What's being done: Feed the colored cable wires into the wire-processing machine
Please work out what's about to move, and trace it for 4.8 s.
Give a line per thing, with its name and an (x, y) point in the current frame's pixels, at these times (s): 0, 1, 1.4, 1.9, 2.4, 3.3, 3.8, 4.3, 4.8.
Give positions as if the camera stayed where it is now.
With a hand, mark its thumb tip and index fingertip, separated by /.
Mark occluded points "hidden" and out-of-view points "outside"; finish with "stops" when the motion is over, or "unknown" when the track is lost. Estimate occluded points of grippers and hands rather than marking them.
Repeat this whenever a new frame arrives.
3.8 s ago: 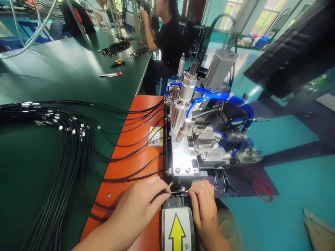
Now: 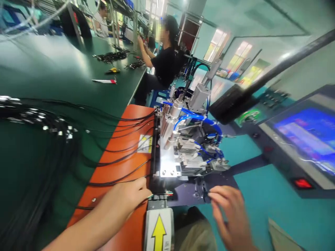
black cable with colored wire ends: hidden (81, 227) (91, 218) (93, 218) (94, 216) (94, 219) (92, 223) (95, 223) (98, 222)
right hand: (217, 197)/(212, 192) (162, 209)/(160, 203) (174, 208)/(168, 218) (166, 211)/(164, 219) (166, 209)/(163, 215) (168, 197)/(163, 205) (164, 206)/(161, 215) (167, 203)/(162, 209) (170, 203)/(165, 210)

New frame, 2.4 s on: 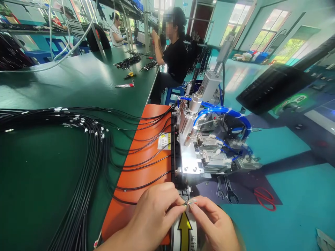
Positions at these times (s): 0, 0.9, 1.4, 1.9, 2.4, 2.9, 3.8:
black cable with colored wire ends: (128, 203) (128, 205) (127, 208) (129, 208) (131, 208) (129, 193) (128, 194)
left hand: (183, 203)/(181, 213) (184, 198)/(183, 210) (184, 197)/(186, 202) (185, 198)/(186, 206) (183, 196)/(186, 202) (175, 189)/(181, 190) (169, 194)/(190, 187)
right hand: (191, 204)/(187, 209) (191, 192)/(187, 200) (188, 200)/(185, 208) (191, 199)/(187, 204) (194, 198)/(189, 205) (198, 190)/(193, 195) (195, 186)/(195, 195)

